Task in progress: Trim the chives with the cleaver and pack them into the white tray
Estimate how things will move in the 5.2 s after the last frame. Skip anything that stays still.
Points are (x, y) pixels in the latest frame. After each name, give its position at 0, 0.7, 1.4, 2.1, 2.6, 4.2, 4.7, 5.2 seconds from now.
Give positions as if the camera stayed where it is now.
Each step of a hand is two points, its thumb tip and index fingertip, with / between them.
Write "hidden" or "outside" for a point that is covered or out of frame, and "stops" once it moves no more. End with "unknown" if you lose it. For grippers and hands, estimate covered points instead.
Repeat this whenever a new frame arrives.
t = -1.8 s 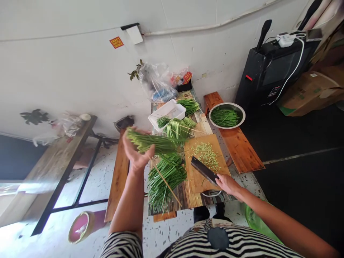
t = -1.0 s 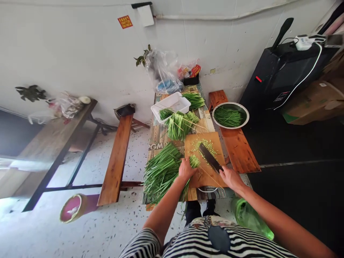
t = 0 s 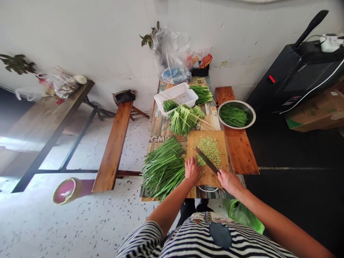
cleaver: (207, 161) (203, 159) (221, 151) (199, 172) (195, 171) (219, 149) (211, 141) (224, 162)
skewered bunch of chives: (195, 165) (194, 163) (200, 162) (197, 164) (197, 162) (200, 158) stops
left hand: (201, 166)/(196, 157) (199, 164)/(196, 155) (209, 161)/(204, 150) (195, 177)/(189, 167) (188, 176)/(189, 169) (171, 159)/(168, 147) (160, 153)/(160, 147) (191, 166)/(188, 154)
right hand: (219, 173)/(220, 176) (213, 169)/(215, 171) (232, 170)/(233, 173) (212, 186)/(214, 188) (206, 184)/(208, 187) (224, 162)/(229, 157) (216, 153)/(221, 147) (227, 182)/(235, 176)

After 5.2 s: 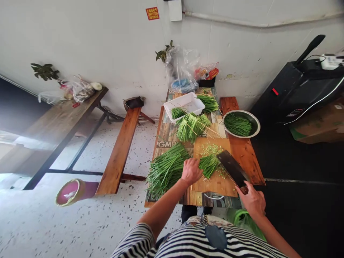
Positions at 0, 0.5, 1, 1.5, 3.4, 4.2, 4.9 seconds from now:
cleaver: (233, 169) (273, 194) (265, 180) (227, 173) hidden (234, 152) (251, 200)
wooden cutting board: (214, 166) (214, 166) (214, 166) (214, 166) (214, 166) (212, 169) (204, 170)
skewered bunch of chives: (210, 165) (219, 163) (217, 168) (174, 176) hidden (178, 113) (178, 113)
pile of chopped chive ends: (215, 154) (215, 154) (215, 154) (215, 154) (215, 154) (214, 158) (212, 165)
left hand: (203, 171)/(200, 159) (224, 173)/(217, 161) (231, 184)/(224, 169) (179, 199)/(164, 189) unknown
right hand: (237, 188)/(245, 182) (278, 216)/(283, 211) (273, 200)/(272, 192) (234, 192)/(237, 184) unknown

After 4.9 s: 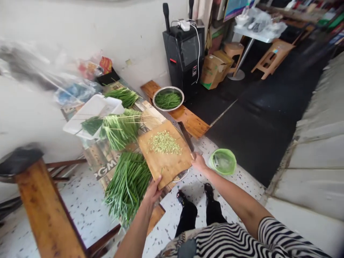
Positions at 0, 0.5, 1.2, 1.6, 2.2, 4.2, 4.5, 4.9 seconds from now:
cleaver: (187, 138) (210, 156) (288, 198) (267, 184) (251, 159) hidden hidden (300, 181)
wooden cutting board: (166, 152) (182, 160) (234, 189) (235, 188) (235, 173) (253, 183) (250, 186) (267, 216)
pile of chopped chive ends: (165, 143) (180, 151) (235, 180) (235, 181) (230, 165) hidden hidden hidden
left hand: (163, 174)/(162, 173) (184, 194)/(182, 186) (239, 209)/(238, 201) (239, 193)/(238, 189) (234, 175)/(233, 174) (251, 188)/(248, 185) (256, 205)/(250, 198) outside/(270, 257)
right hand: (193, 159)/(191, 156) (218, 181)/(216, 176) (291, 219)/(284, 215) (265, 191)/(262, 187) (254, 169)/(252, 168) unknown

